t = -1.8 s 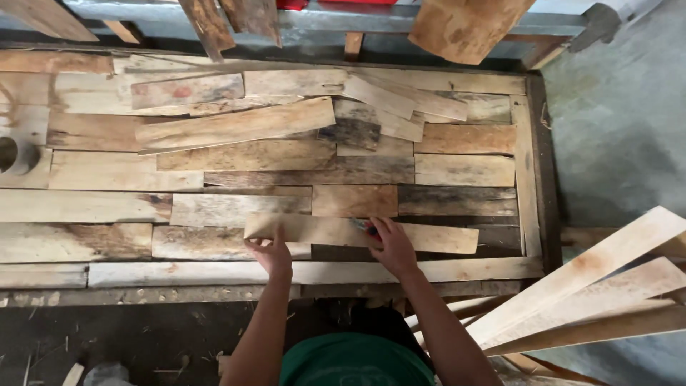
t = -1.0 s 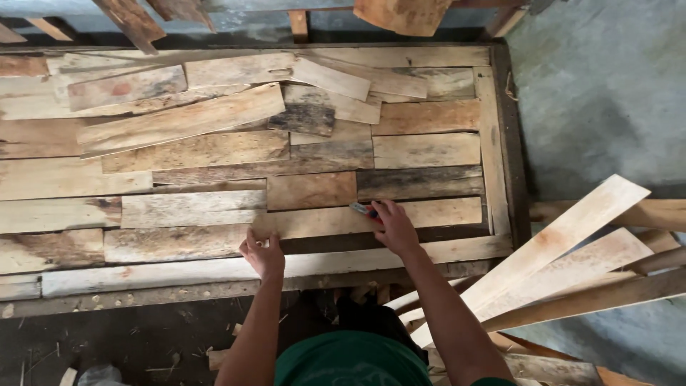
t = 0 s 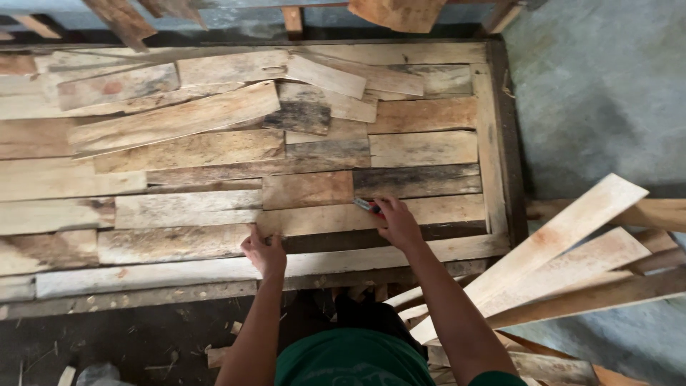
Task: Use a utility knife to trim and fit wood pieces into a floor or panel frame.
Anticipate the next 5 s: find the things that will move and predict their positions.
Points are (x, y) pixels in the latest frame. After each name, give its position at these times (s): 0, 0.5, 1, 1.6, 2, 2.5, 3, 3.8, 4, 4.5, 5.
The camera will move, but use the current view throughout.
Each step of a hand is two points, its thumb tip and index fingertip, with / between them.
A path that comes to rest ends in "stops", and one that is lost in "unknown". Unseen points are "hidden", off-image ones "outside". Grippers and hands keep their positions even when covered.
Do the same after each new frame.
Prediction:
red utility knife: (368, 205) (367, 207) (369, 207) (368, 206) (368, 207) (372, 207) (315, 220) (255, 242) stops
long light wood strip: (370, 217) (370, 217) (369, 218) (370, 216) (371, 217) (370, 217) (363, 216) (341, 225) stops
left hand: (278, 234)/(253, 226) (275, 238)/(256, 228) (276, 238)/(258, 227) (275, 236)/(259, 225) (273, 237)/(258, 228) (270, 240)/(253, 230) (253, 240)/(252, 228) (242, 245)/(246, 230) stops
right hand: (380, 230)/(376, 197) (377, 230)/(376, 201) (380, 230)/(378, 201) (380, 230)/(377, 200) (379, 231)/(377, 201) (373, 229)/(377, 201) (318, 237)/(322, 217) (257, 260)/(262, 238) (253, 258)/(259, 236) stops

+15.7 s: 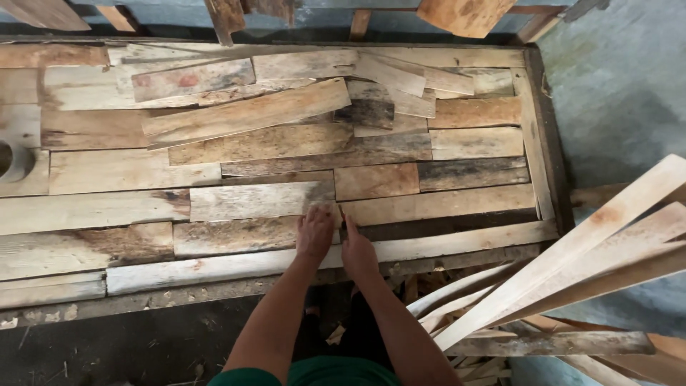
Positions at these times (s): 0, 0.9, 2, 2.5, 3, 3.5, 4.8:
red utility knife: (343, 219) (342, 220) (342, 242) (342, 221) (340, 219) (340, 224) (361, 196)
right hand: (345, 241)/(350, 214) (343, 237)/(347, 209) (345, 267)/(349, 237) (343, 237)/(347, 208) (343, 238)/(345, 210) (342, 250)/(345, 222) (361, 208)/(364, 209)

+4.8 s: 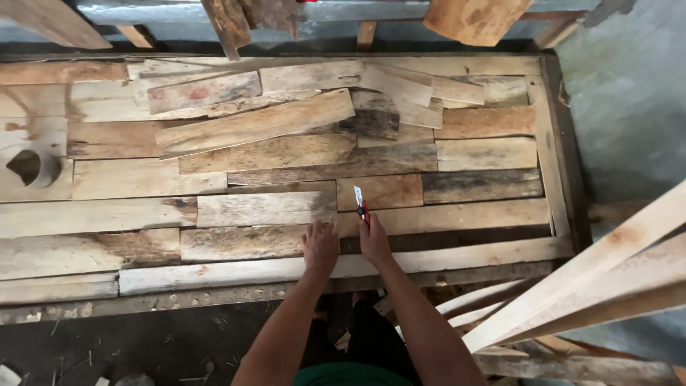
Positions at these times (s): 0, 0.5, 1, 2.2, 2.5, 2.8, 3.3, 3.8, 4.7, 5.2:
red utility knife: (362, 207) (364, 205) (359, 209) (399, 216) (402, 216) (402, 217) (398, 219) (378, 215) (385, 255) (387, 255)
small wood offcut: hidden (340, 220) hidden hidden hidden hidden (350, 233) (368, 234) hidden hidden
left hand: (336, 235)/(331, 225) (340, 224)/(334, 227) (331, 221)/(327, 223) (345, 237)/(342, 222) (347, 236)/(342, 221) (345, 232)/(344, 221) (360, 232)/(357, 229) (359, 228)/(359, 225) (350, 276)/(351, 264) (358, 278)/(353, 264)
right hand: (362, 220)/(365, 220) (366, 220)/(365, 221) (360, 223)/(359, 226) (394, 236)/(406, 226) (396, 233)/(407, 216) (398, 232)/(405, 215) (395, 229)/(399, 222) (373, 229)/(376, 233) (388, 269)/(394, 265) (389, 266)/(397, 264)

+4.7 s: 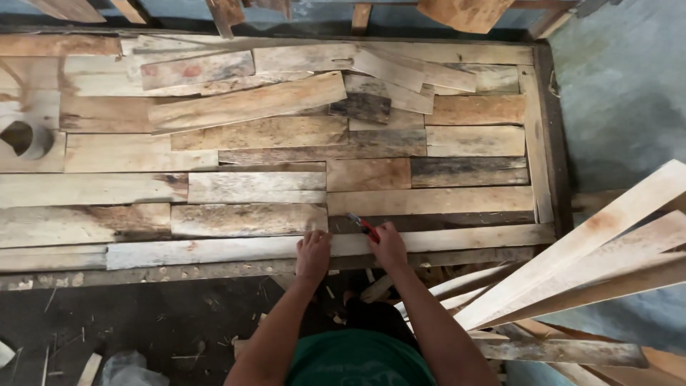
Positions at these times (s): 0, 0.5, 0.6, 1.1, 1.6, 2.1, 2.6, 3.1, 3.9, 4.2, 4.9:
red utility knife: (364, 226) (367, 227) (367, 228) (366, 231) (367, 226) (373, 216) (356, 189) (315, 128) (272, 47) (277, 87) (270, 56)
pale wood strip with red stain: (251, 63) (251, 63) (251, 63) (251, 63) (251, 63) (251, 63) (251, 63) (251, 63) (242, 66) (235, 85) (231, 98)
long tan wood strip: (248, 104) (248, 104) (248, 104) (248, 104) (248, 104) (248, 104) (248, 104) (248, 104) (248, 104) (234, 110) (238, 122)
left hand: (329, 247)/(330, 235) (337, 248)/(332, 234) (337, 248)/(332, 235) (337, 247)/(332, 233) (336, 246)/(332, 234) (331, 228)/(326, 227) (307, 198)/(306, 198) (270, 133)/(268, 134) (244, 99)/(241, 92) (225, 93)/(232, 96) (225, 100)/(231, 107)
right hand: (367, 240)/(374, 236) (369, 238)/(377, 236) (370, 239)/(378, 236) (369, 242)/(375, 234) (373, 237)/(376, 236) (376, 229)/(379, 223) (350, 198)/(355, 198) (315, 134)/(317, 128) (283, 54)/(286, 44) (286, 94)/(289, 80) (277, 64)/(277, 47)

